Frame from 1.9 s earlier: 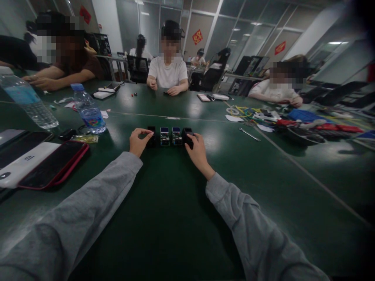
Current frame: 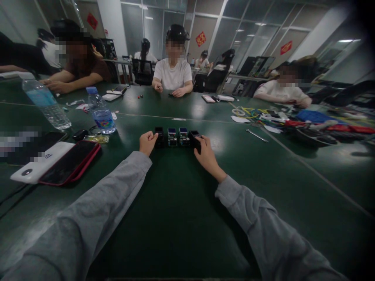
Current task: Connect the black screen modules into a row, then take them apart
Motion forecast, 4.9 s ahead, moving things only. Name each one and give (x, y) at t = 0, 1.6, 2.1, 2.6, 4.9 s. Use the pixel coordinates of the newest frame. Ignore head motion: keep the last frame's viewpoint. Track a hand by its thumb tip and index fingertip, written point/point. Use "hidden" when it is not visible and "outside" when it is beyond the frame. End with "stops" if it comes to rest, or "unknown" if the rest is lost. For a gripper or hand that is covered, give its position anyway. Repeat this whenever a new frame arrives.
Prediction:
circuit board with small screen: (184, 137) (224, 177) (275, 192) (371, 221) hidden
black plastic module cover: (195, 140) (198, 137) (198, 137) (198, 137) (305, 203)
right hand: (196, 149)/(196, 137) (232, 189)/(231, 183) unknown

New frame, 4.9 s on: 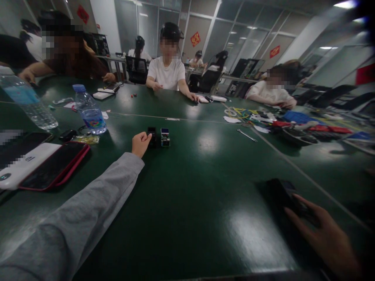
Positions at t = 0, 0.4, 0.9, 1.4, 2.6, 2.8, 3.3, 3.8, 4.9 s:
black plastic module cover: (152, 137) (152, 137) (152, 137) (152, 137) (152, 137) (152, 137) (152, 137) hidden (161, 167)
black plastic module cover: (288, 200) (194, 157) (180, 137) (180, 138) (183, 137) stops
left hand: (150, 136)/(142, 142) (151, 135)/(142, 142) (150, 135)/(142, 141) (150, 135)/(141, 140) (150, 135)/(141, 140) (150, 135)/(141, 140) (147, 136)/(147, 132) unknown
right hand: (279, 208)/(284, 189) (194, 166)/(194, 152) (178, 144)/(181, 134) (179, 145)/(182, 135) (182, 145)/(185, 135) (183, 145)/(187, 135) (184, 144)/(188, 134) (184, 145)/(182, 137) (164, 178)/(161, 159)

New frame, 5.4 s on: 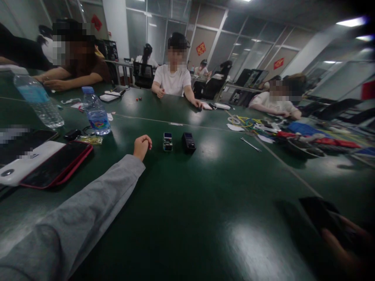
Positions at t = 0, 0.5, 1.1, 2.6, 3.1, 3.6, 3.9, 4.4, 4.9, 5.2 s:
black plastic module cover: (219, 191) (333, 232) (333, 232) hidden (307, 206) (194, 172) (189, 177) (245, 198) (299, 218) (194, 184)
circuit board with small screen: (168, 142) (168, 142) (170, 145) (192, 173) (192, 173) (192, 173) hidden hidden hidden hidden
left hand: (148, 143)/(150, 143) (147, 144)/(150, 144) (149, 144)/(152, 144) (160, 151)/(166, 151) (179, 168)/(186, 163) (170, 156)/(177, 155) (166, 152)/(172, 151) (164, 150)/(170, 150) (163, 150)/(168, 149) (158, 146)/(163, 144)

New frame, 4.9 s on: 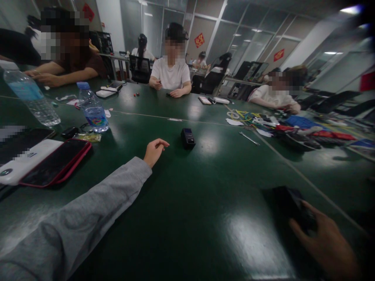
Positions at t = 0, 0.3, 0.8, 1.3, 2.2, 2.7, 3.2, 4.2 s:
black plastic module cover: (295, 208) (194, 178) (165, 140) (164, 138) (164, 133) (176, 130) (172, 136) (171, 136)
left hand: (162, 146)/(168, 145) (158, 142)/(162, 140) (161, 140)/(162, 134) (165, 144)/(163, 132) (162, 145)/(160, 129) (161, 146)/(164, 135) (161, 145)/(163, 137) (161, 145)/(163, 137)
right hand: (280, 217)/(291, 196) (191, 189)/(195, 168) (161, 150)/(168, 133) (165, 151)/(166, 137) (168, 143)/(166, 141) (177, 140)/(175, 139) (177, 143)/(174, 141) (175, 144)/(173, 141)

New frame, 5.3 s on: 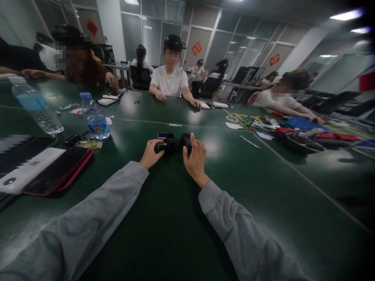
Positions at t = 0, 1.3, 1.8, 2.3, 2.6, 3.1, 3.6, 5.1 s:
black plastic module cover: (170, 143) (170, 143) (170, 143) (170, 143) (170, 143) (170, 143) (171, 142) (151, 138)
left hand: (162, 152)/(162, 142) (164, 149)/(161, 139) (165, 150)/(164, 143) (167, 151)/(168, 143) (168, 155)/(173, 146) (168, 154)/(173, 146) (168, 154)/(173, 146) (152, 145)/(151, 142)
right hand: (185, 148)/(189, 134) (177, 151)/(176, 139) (175, 153)/(173, 146) (178, 152)/(176, 144) (181, 150)/(180, 147) (184, 150)/(183, 147) (183, 149)/(185, 145) (181, 151)/(183, 141)

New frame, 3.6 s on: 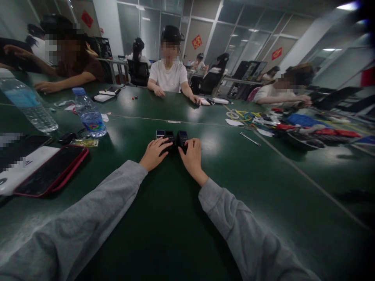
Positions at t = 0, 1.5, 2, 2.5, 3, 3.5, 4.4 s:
black plastic module cover: (170, 140) (149, 136) (152, 139) (156, 139) (160, 140) stops
circuit board with small screen: (160, 139) (160, 139) (160, 140) (165, 141) (168, 141) stops
left hand: (167, 152)/(173, 143) (150, 142)/(150, 139) (158, 151)/(160, 135) (166, 150)/(169, 142) (169, 151)/(172, 142) (170, 153)/(172, 139) (166, 152)/(170, 141)
right hand: (182, 147)/(184, 142) (180, 148)/(183, 138) (180, 149)/(184, 138) (178, 150)/(181, 138) (176, 152)/(177, 138) (176, 152)/(177, 139) (178, 151)/(181, 139)

